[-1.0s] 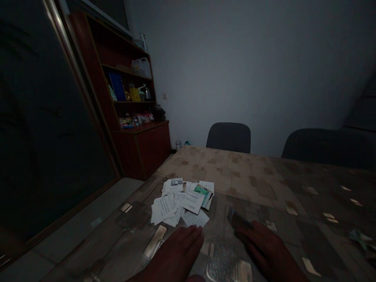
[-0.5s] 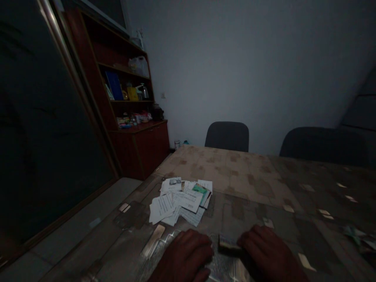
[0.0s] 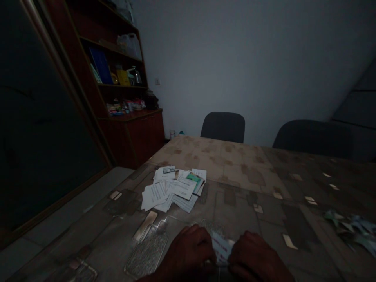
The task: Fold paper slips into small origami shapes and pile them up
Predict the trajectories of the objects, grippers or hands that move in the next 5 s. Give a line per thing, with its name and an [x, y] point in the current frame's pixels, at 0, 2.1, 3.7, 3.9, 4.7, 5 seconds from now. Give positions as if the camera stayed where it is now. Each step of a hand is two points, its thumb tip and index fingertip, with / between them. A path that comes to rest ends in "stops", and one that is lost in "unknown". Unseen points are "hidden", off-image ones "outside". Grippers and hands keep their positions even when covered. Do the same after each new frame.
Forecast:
glossy paper slip with olive-brown side: [222, 248] [222, 246] [226, 249] [228, 250] [231, 252] [232, 253]
right hand: [232, 265]/[234, 270] [226, 244]/[235, 257] [243, 245]/[248, 260] [240, 249]/[246, 263] [243, 257]/[241, 256] [246, 261]/[237, 252]

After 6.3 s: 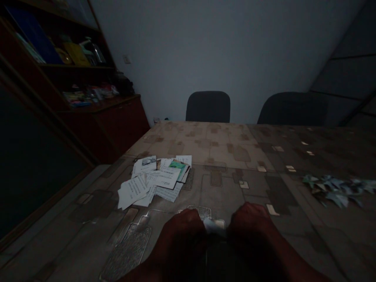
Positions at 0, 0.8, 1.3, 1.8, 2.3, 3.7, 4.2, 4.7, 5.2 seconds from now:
glossy paper slip with olive-brown side: [214, 229] [215, 231] [208, 220] [217, 241] [214, 247] [212, 248] [203, 243] [209, 246] [207, 245]
left hand: [198, 237]/[202, 241] [204, 232]/[200, 239] [209, 233]/[205, 206] [205, 233]/[204, 249] unknown
right hand: [232, 228]/[234, 238] [230, 233]/[231, 240] [230, 223]/[230, 232] [229, 232]/[231, 242] [225, 230]/[230, 244] [228, 237]/[233, 247] [230, 240]/[233, 252] unknown

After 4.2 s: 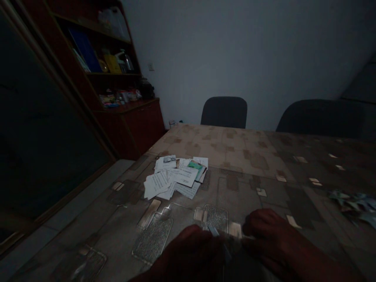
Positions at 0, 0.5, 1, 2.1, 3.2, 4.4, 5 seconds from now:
glossy paper slip with olive-brown side: [220, 241] [225, 246] [223, 245] [219, 237] [223, 230] [228, 232] [234, 233]
left hand: [218, 264]/[223, 258] [210, 255]/[217, 244] [210, 251]/[217, 241] [215, 238]/[216, 234] [212, 223]/[216, 232] [206, 220]/[212, 226] [219, 222]/[221, 224]

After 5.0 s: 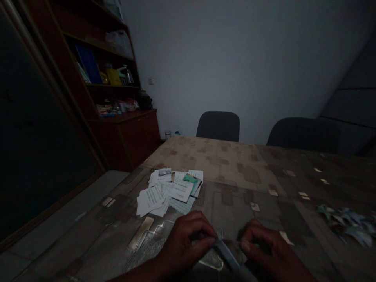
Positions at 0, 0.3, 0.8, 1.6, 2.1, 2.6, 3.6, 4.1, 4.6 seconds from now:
glossy paper slip with olive-brown side: [229, 252] [228, 241] [231, 240] [228, 246] [230, 244] [228, 244] [226, 247] [223, 251] [213, 259]
left hand: [214, 241]/[217, 243] [208, 219]/[210, 231] [222, 241]/[217, 240] [218, 248]/[218, 245] [217, 238]/[218, 239] [215, 251]/[217, 241] [207, 254]/[220, 252] [207, 253]/[221, 254] [200, 256]/[212, 261]
right hand: [240, 241]/[246, 258] [251, 247]/[248, 250] [252, 249]/[245, 248] [239, 243]/[232, 235] [242, 233]/[235, 233] [242, 239]/[232, 233] [240, 241]/[230, 238] [236, 250]/[233, 253] [224, 260]/[221, 259]

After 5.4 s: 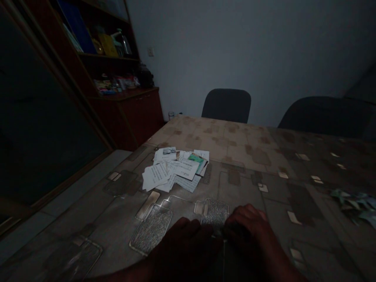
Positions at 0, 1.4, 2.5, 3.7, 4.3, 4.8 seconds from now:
glossy paper slip with olive-brown side: [217, 233] [216, 234] [232, 229] [229, 228] [237, 232] [238, 232]
left hand: [212, 259]/[218, 243] [202, 250]/[211, 239] [209, 246]/[214, 247] [209, 243]/[217, 245] [222, 243]/[219, 247] [213, 236]/[218, 235]
right hand: [226, 231]/[227, 234] [228, 229]/[228, 234] [244, 220]/[236, 213] unknown

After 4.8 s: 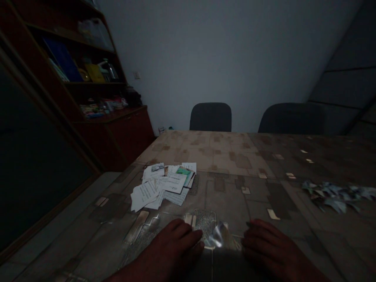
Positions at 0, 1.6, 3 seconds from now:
glossy paper slip with olive-brown side: [222, 237] [217, 233] [225, 256]
left hand: [200, 246]/[206, 244] [221, 255]/[219, 228] [213, 247]/[209, 254]

